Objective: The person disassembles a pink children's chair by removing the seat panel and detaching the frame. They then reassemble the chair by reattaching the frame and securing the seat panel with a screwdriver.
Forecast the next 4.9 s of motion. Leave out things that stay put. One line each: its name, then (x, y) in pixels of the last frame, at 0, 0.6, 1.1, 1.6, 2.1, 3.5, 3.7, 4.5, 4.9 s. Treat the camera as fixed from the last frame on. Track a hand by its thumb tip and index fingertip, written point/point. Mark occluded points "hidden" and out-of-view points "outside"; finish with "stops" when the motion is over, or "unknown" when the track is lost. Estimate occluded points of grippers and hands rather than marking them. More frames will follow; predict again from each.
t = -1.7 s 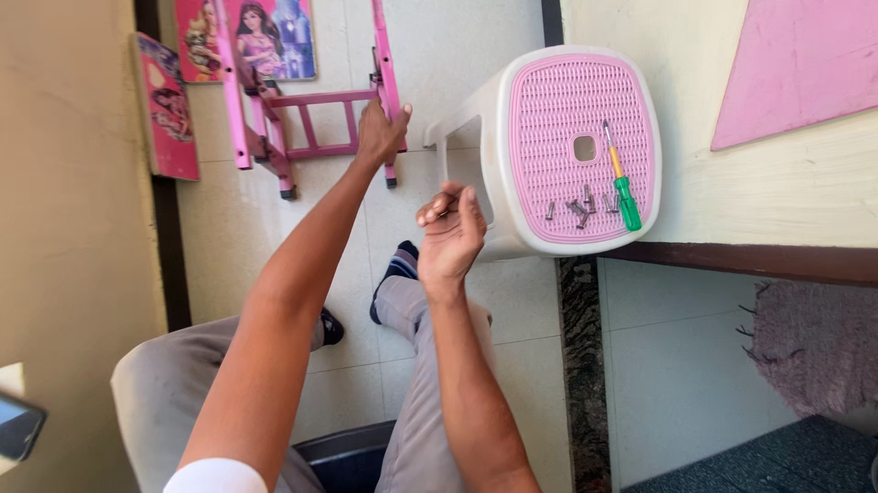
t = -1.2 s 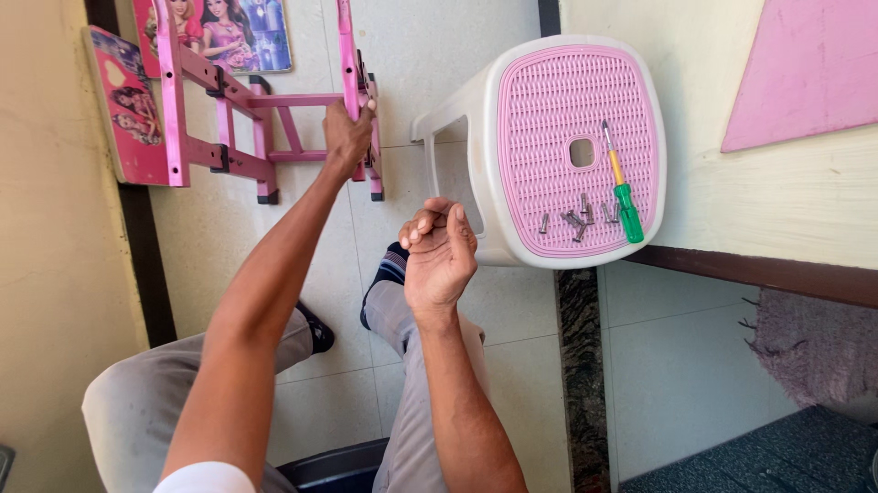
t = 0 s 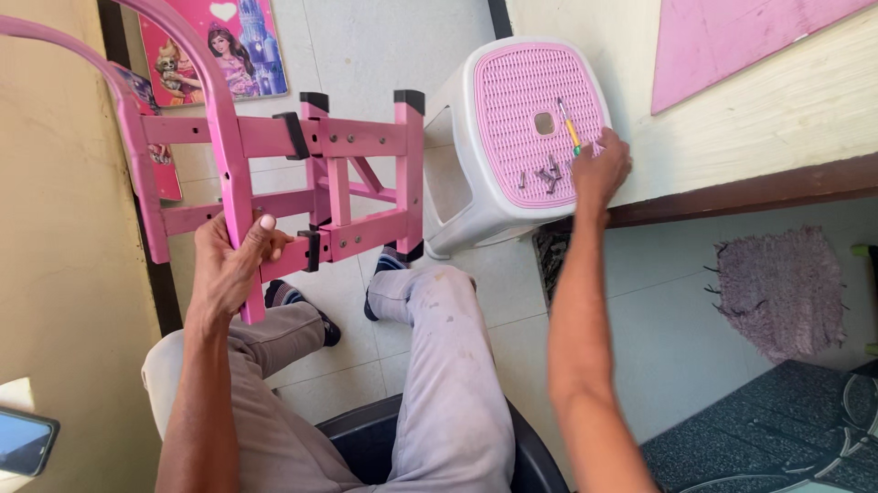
pink metal chair frame: (295, 178) (290, 194) (278, 200) (269, 215) (289, 206) (305, 213) (324, 251) (369, 319) (353, 323)
green and yellow screwdriver: (575, 140) (580, 147) (591, 144) (457, 189) (442, 196) (511, 198) (527, 243) (556, 315) (532, 320)
small silver screw: (351, 138) (344, 162) (324, 159) (312, 166) (328, 155) hidden (351, 186) (398, 270) (375, 275)
left hand: (270, 215)/(274, 234) (276, 230)/(277, 248) (257, 230)/(254, 259) (242, 233)/(236, 268) (231, 235)/(226, 267) (160, 257)/(168, 290) (194, 312)/(203, 324) (273, 382)/(281, 367) (261, 381)/(268, 366)
right hand: (586, 145)/(601, 130) (586, 164)/(595, 160) (583, 166)/(577, 173) (439, 193)/(430, 201) (426, 199)/(424, 211) (481, 204)/(473, 202) (498, 247)/(490, 242) (522, 313)/(516, 296) (502, 324)/(499, 302)

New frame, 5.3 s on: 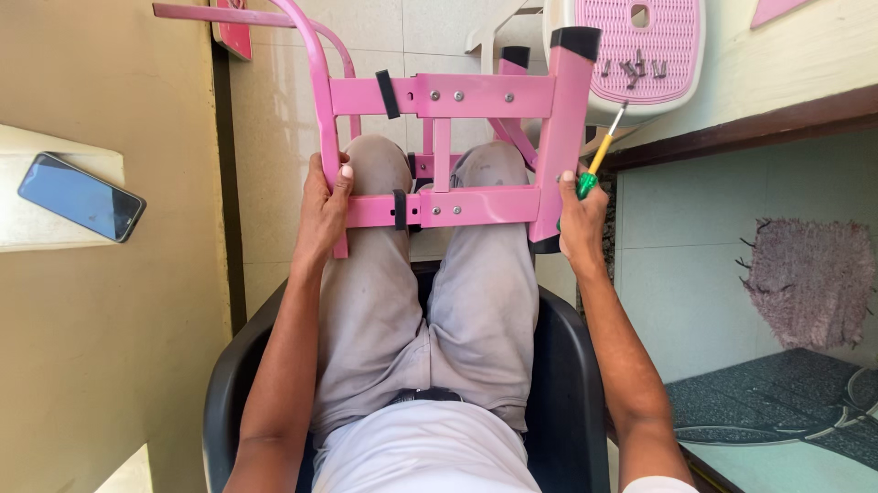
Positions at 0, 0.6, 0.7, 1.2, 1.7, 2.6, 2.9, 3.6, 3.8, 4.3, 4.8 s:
pink metal chair frame: (432, 145) (438, 85) (442, 59) (420, 50) (372, 67) (387, 151) (406, 150) (398, 151) (398, 145) (417, 146) (404, 148)
green and yellow screwdriver: (591, 173) (603, 145) (599, 143) (590, 140) (497, 229) (432, 301) (447, 301) (525, 267) (509, 228) (497, 249) (505, 223)
small silver screw: (458, 96) (478, 23) outside outside (446, 32) (442, 156) (460, 154) (451, 151) (451, 146) (467, 155) (452, 152)
left hand: (348, 166)/(346, 162) (334, 89)/(320, 77) (318, 34)/(302, 12) (285, 23)/outside outside (336, 43)/(332, 33) (362, 44)/(357, 39) (389, 49)/(360, 42) (386, 43)/(363, 36) (412, 41)/(400, 37) (384, 39)/(382, 31)
right hand: (566, 173)/(562, 161) (573, 147)/(561, 143) (572, 137)/(561, 132) (557, 142)/(545, 135) (468, 239)/(459, 232) (410, 307)/(398, 289) (422, 308)/(409, 282) (493, 259)/(486, 257) (494, 223)/(500, 206) (488, 250)/(491, 231) (489, 228)/(500, 208)

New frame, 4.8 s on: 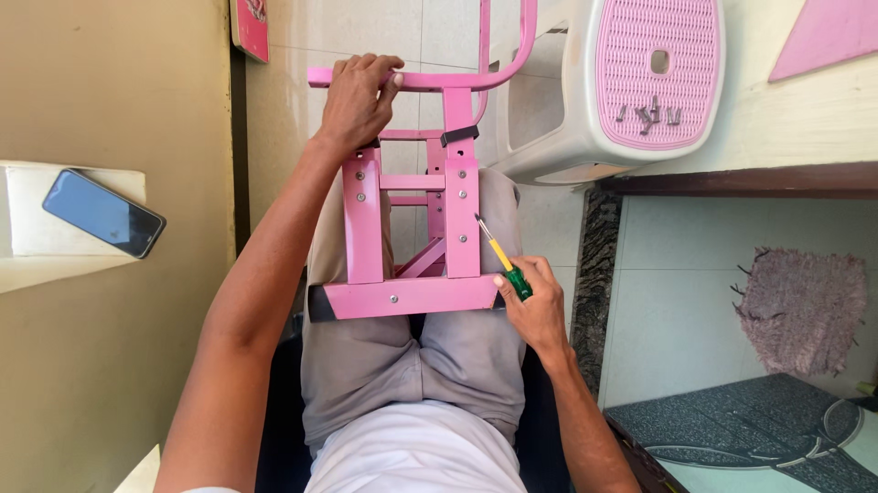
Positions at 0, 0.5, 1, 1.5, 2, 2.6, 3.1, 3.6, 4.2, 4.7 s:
pink metal chair frame: (413, 182) (400, 184) (408, 178) (393, 176) stops
green and yellow screwdriver: (510, 270) (536, 215) (490, 176) (477, 174) (473, 177) (468, 179) (469, 179) (474, 173) (458, 180) (454, 184)
small silver screw: (462, 194) (443, 194) (443, 194) (443, 194) (434, 192) (431, 193) (432, 192) (427, 194) (417, 198) (417, 199)
left hand: (400, 74)/(399, 64) (484, 225)/(499, 184) (396, 171)/(400, 165) (346, 220)/(350, 214) (404, 260)/(406, 252) (410, 262)/(412, 255) (407, 220)/(415, 210) (427, 193)/(442, 189) stops
right hand: (494, 274)/(506, 254) (541, 229)/(560, 218) (487, 167)/(513, 146) (473, 167)/(495, 147) (468, 174)/(489, 151) (463, 179)/(485, 155) (463, 178)/(485, 155) (474, 168)/(497, 142) (471, 171)/(480, 145) (462, 180)/(474, 153)

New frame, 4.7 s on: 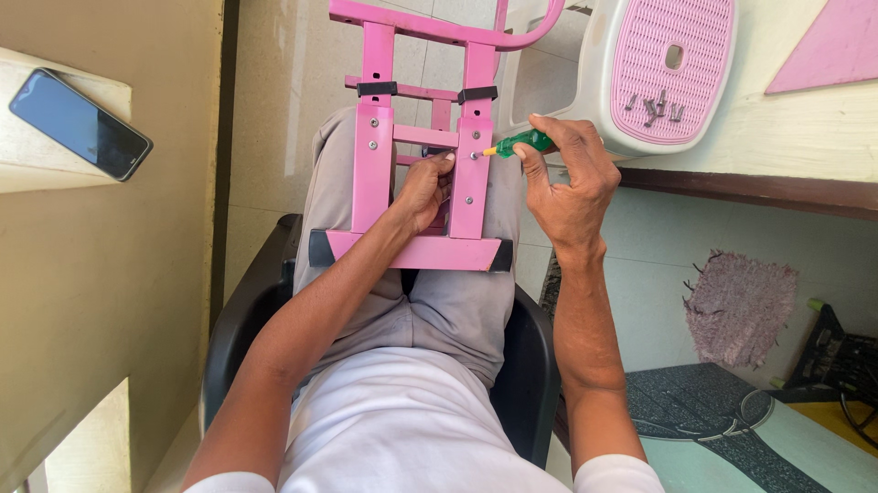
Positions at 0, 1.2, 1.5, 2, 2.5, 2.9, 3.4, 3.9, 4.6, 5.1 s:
right hand: (514, 145)/(533, 117) (504, 152)/(526, 124) (510, 150)/(527, 120) (506, 151)/(520, 124) (521, 141)/(533, 117) (517, 146)/(537, 122) (527, 145)/(541, 124) (512, 149)/(529, 125) (528, 138)/(533, 121) (530, 136)/(536, 121)

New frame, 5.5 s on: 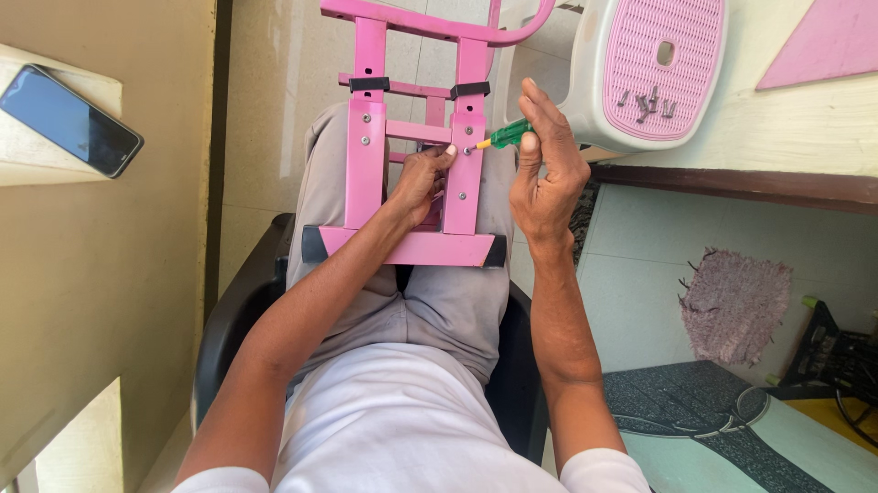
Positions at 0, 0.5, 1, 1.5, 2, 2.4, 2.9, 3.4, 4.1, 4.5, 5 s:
green and yellow screwdriver: (499, 138) (501, 143) (498, 140) (499, 140) (520, 146) (527, 141) (519, 143) (518, 143) (522, 140) (518, 142) (514, 144)
small silver screw: (466, 151) (467, 152) (465, 153) (468, 153) (494, 151) (501, 150) (499, 155) stops
right hand: (521, 134)/(519, 103) (512, 137)/(525, 113) (510, 138)/(523, 101) (520, 133)/(525, 116) (527, 145)/(540, 128) (512, 144)/(531, 123) (512, 142)/(521, 126) (518, 139)/(525, 120) (508, 137)/(521, 107) (506, 140)/(525, 109) (509, 140)/(516, 105)

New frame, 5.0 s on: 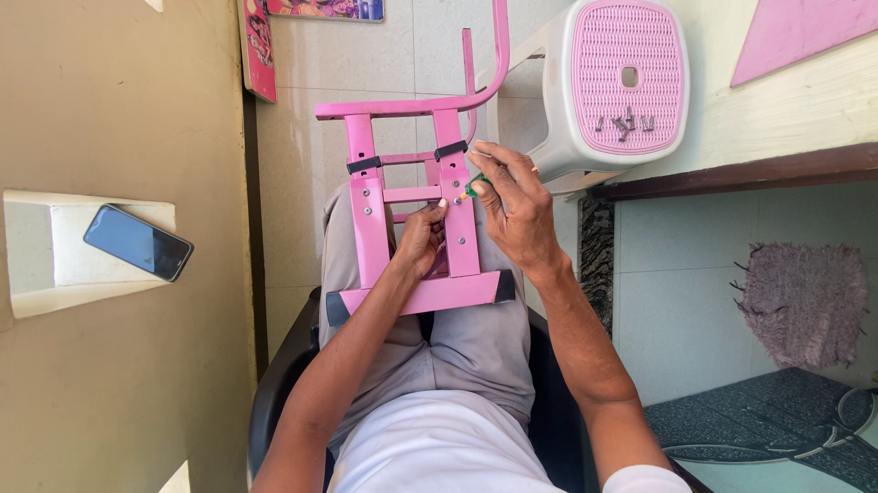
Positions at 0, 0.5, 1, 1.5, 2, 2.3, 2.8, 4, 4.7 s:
right hand: (468, 185)/(467, 156) (475, 182)/(475, 159) (481, 178)/(479, 154) (467, 183)/(472, 153) (475, 182)/(473, 155) (474, 182)/(478, 158) (477, 182)/(485, 158) (478, 188)/(490, 164) (471, 194)/(481, 161)

